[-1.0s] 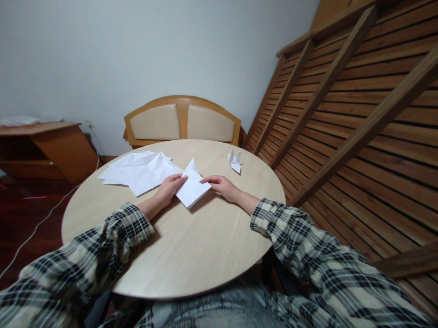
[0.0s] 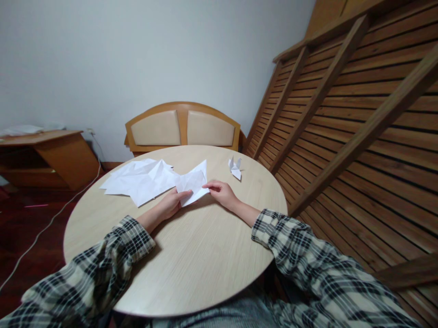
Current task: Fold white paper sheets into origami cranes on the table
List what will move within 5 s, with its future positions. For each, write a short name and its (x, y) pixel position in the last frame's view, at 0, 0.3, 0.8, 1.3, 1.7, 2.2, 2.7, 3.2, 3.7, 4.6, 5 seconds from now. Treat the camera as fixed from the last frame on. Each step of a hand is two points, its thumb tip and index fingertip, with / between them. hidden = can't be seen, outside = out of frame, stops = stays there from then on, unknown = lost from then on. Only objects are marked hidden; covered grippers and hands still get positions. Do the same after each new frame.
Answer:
partly folded white origami paper: (194, 184) (194, 184) (196, 185) (198, 185) (199, 185) (198, 182) (198, 182) (199, 180) (200, 180) (203, 182) (205, 189)
left hand: (194, 191)/(196, 186) (196, 195)/(198, 187) (197, 204)/(201, 192) (198, 209)/(204, 194) (200, 204)/(206, 193) (203, 198)/(203, 197) (203, 195)/(203, 197) (203, 195)/(204, 198) (208, 203)/(206, 204) (206, 211)/(209, 194) (197, 196)/(198, 182)
right hand: (209, 191)/(202, 188) (208, 187)/(203, 185) (209, 182)/(208, 182) (208, 183)/(211, 184) (208, 183)/(212, 183) (208, 183)/(213, 180) (213, 175)/(213, 173) (198, 189)/(201, 194) (209, 178)/(208, 190) (209, 177)/(211, 184) (209, 180)/(209, 184)

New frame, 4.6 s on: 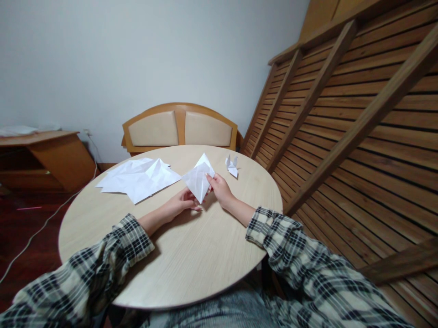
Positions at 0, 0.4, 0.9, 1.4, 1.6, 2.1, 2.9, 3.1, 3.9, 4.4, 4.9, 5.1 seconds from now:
partly folded white origami paper: (199, 179) (201, 186) (201, 186) (196, 186) (195, 186) (192, 187) (197, 183) (199, 181) (196, 183) (194, 185) stops
left hand: (202, 206)/(205, 191) (193, 192)/(194, 179) (195, 199)/(198, 194) (195, 189)/(191, 189) (193, 189)/(187, 185) (192, 187)/(187, 174) (196, 192)/(195, 183) (200, 196)/(199, 194) (194, 186)/(197, 201) (195, 191)/(199, 196) stops
right hand: (205, 174)/(208, 181) (206, 177)/(206, 181) (203, 178)/(203, 183) (199, 183)/(201, 190) (196, 187)/(199, 192) (193, 194)/(195, 193) (200, 179)/(205, 191) (203, 176)/(206, 188) (199, 178)/(204, 189) (198, 187)/(206, 177) (197, 187)/(199, 178) (198, 187)/(198, 180)

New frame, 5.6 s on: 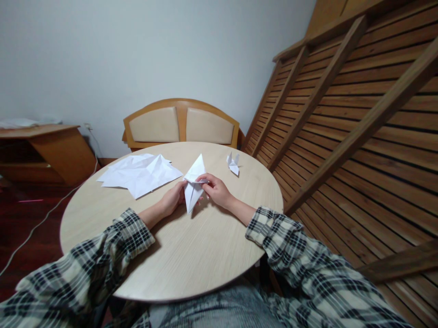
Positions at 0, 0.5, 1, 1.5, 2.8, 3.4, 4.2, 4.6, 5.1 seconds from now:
partly folded white origami paper: (194, 184) (195, 185) (194, 184) (193, 184) (192, 185) (194, 183) (192, 177) stops
left hand: (189, 180)/(199, 184) (190, 180)/(199, 186) (190, 181)/(198, 187) (189, 180)/(193, 184) (191, 182)/(194, 186) (194, 187)/(196, 180) (190, 181)/(191, 185) (187, 179)/(188, 181) (187, 180)/(187, 183)
right hand: (202, 186)/(197, 183) (203, 186)/(197, 187) (203, 186)/(198, 186) (203, 181)/(202, 181) (203, 180)/(200, 183) (201, 181)/(197, 178) (201, 179)/(200, 174) (197, 185)/(198, 177) (197, 183)/(197, 177)

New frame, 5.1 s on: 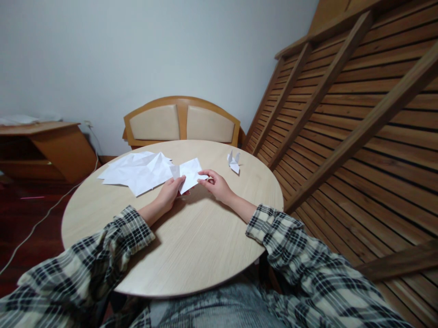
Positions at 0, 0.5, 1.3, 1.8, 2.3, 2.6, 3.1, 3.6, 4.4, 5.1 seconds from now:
left hand: (187, 178)/(188, 181) (188, 180)/(189, 180) (189, 181)/(189, 182) (189, 181)/(192, 181) (186, 182)/(187, 182) (188, 182)/(190, 182) (190, 180)/(195, 181) (181, 169)/(192, 172) (186, 178)/(186, 175) (186, 189)/(192, 177)
right hand: (198, 181)/(198, 175) (197, 182)/(197, 176) (199, 179)/(200, 177) (199, 179)/(204, 183) (199, 182)/(203, 183) (203, 182)/(201, 181) (203, 183)/(196, 178) (205, 176)/(200, 176) (204, 176)/(200, 176) (211, 185)/(199, 176)

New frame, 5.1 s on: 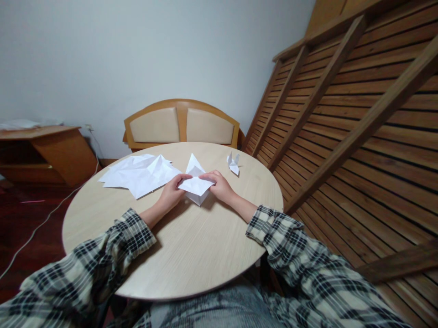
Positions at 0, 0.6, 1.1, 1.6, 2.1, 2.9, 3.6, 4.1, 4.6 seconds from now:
left hand: (186, 191)/(191, 179) (188, 180)/(190, 182) (178, 172)/(190, 177) (186, 176)/(190, 182) (191, 180)/(190, 183) (192, 181)/(191, 189) (191, 181)/(190, 188) stops
right hand: (211, 187)/(198, 178) (202, 177)/(203, 183) (204, 175)/(209, 185) (204, 175)/(207, 185) (202, 177)/(207, 187) (205, 181)/(205, 184) (206, 184)/(208, 189) (210, 169)/(206, 184) (201, 176)/(201, 185)

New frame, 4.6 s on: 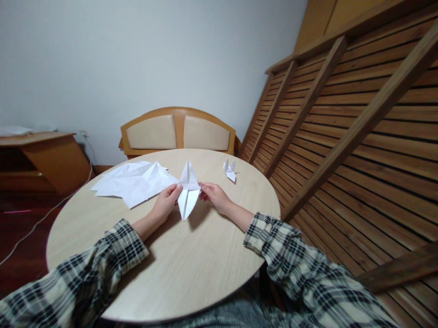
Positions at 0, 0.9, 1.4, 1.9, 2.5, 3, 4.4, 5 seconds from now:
partly folded white origami paper: (188, 190) (192, 199) (192, 202) (194, 204) (194, 202) (192, 204) (196, 192) (194, 188)
left hand: (185, 187)/(185, 193) (195, 198)/(193, 195) (193, 203)/(191, 192) (194, 209)/(197, 193) (196, 207)/(197, 193) (196, 206)/(196, 190) (191, 196)/(189, 189) (189, 193)/(187, 184)
right hand: (197, 183)/(197, 192) (193, 195)/(199, 196) (203, 186)/(201, 188) (208, 186)/(205, 185) (210, 174)/(204, 175) (196, 188)/(200, 195) (222, 169)/(217, 178) (199, 180)/(195, 186)

